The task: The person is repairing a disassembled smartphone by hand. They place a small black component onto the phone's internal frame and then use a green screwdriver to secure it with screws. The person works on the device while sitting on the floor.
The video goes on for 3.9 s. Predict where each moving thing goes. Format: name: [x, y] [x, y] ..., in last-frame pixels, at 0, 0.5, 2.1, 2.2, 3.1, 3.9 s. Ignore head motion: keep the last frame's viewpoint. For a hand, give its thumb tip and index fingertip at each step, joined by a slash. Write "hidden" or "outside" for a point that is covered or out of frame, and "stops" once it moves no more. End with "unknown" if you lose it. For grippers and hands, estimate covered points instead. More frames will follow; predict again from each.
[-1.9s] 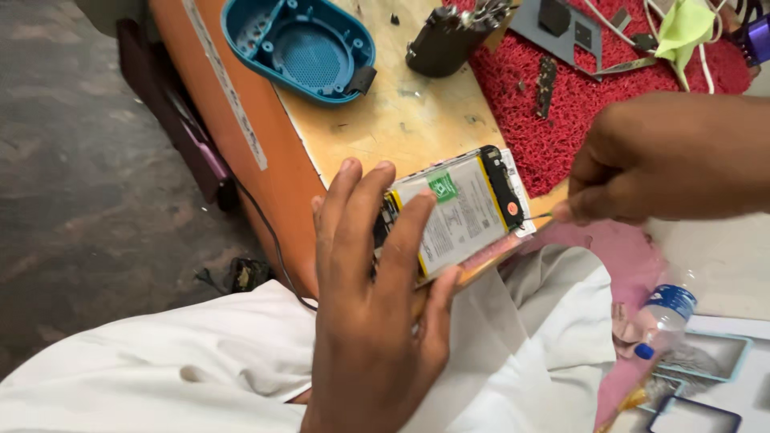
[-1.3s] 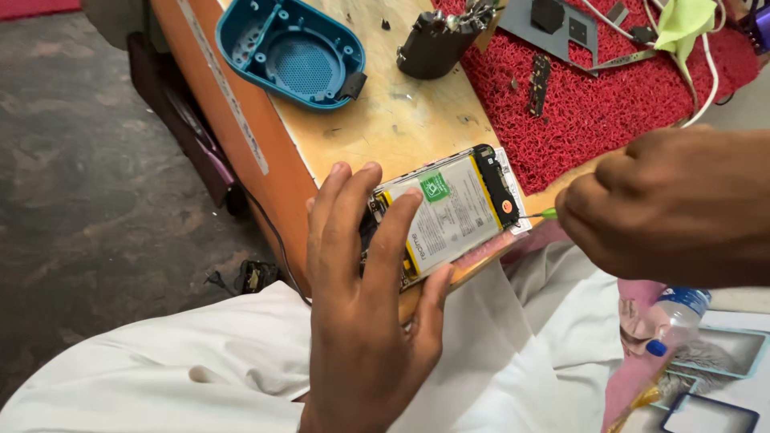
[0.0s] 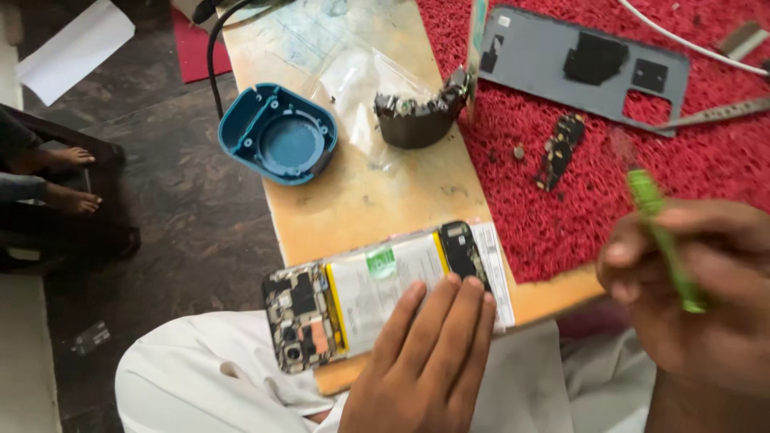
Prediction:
green screwdriver: [657, 226] [647, 235] [694, 166] [702, 165] [516, 118] [486, 189]
curved black magnet with screws: [419, 118] [419, 118] [419, 118] [419, 118] [419, 118] [453, 131]
left hand: [470, 350]/[480, 298] [483, 323]/[474, 329] unknown
right hand: [678, 257]/[671, 229] [622, 285]/[651, 223] [694, 194]/[714, 178] [704, 203]/[725, 187] [473, 122]/[480, 89] [483, 166]/[455, 138]

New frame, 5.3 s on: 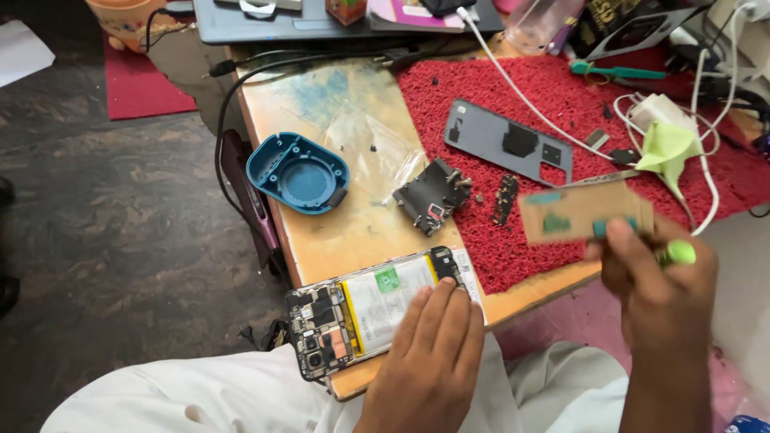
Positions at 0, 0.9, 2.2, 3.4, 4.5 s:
green screwdriver: [674, 254] [477, 170] [475, 177] [461, 203] [463, 203]
brown packet with teal label: [585, 213] [353, 276] [322, 142] [392, 195] [397, 196]
curved black magnet with screws: [432, 196] [421, 193] [495, 81] stops
left hand: [479, 349]/[471, 304] [367, 315]/[309, 236] [294, 158]/[330, 127] [425, 198]/[351, 214] [442, 201]/[361, 214]
right hand: [614, 227]/[599, 230] [445, 185]/[466, 165] [447, 183]/[450, 171] [452, 205]/[450, 190] [448, 204]/[449, 189]

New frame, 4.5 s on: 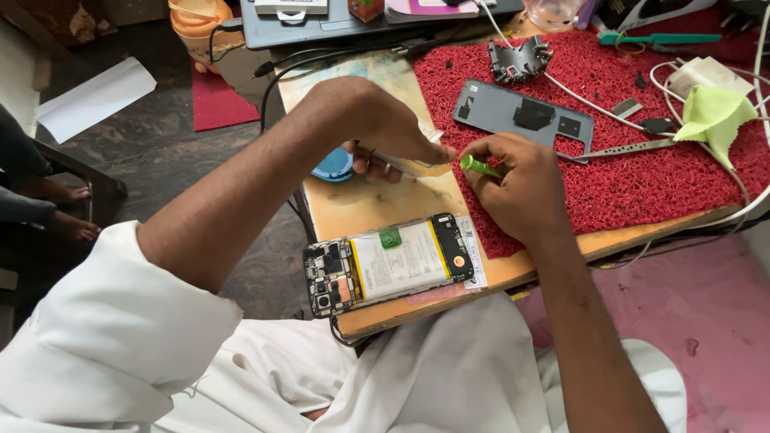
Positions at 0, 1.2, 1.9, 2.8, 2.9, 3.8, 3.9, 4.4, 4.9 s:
green screwdriver: [480, 167] [481, 166] [477, 157] [487, 186] [463, 194] [462, 190] [461, 191] [464, 191] [468, 188]
brown packet with teal label: [419, 166] [419, 165] [434, 138] [424, 143] [424, 145] [427, 154] [423, 149] [426, 145] [427, 143]
left hand: [456, 164]/[382, 180] [456, 158]/[385, 182] [414, 154]/[411, 149] [394, 174]/[384, 168] [394, 173]/[383, 168] [392, 177]/[380, 178] [389, 173]/[378, 176] [392, 169]/[380, 167] [396, 169]/[386, 168]
right hand: [466, 169]/[466, 154] [466, 167]/[468, 154] [469, 163]/[469, 144] [464, 177]/[475, 113] [452, 192]/[447, 122] [448, 182]/[440, 121] [449, 179]/[439, 121] [446, 185]/[441, 119] [452, 179]/[458, 102]

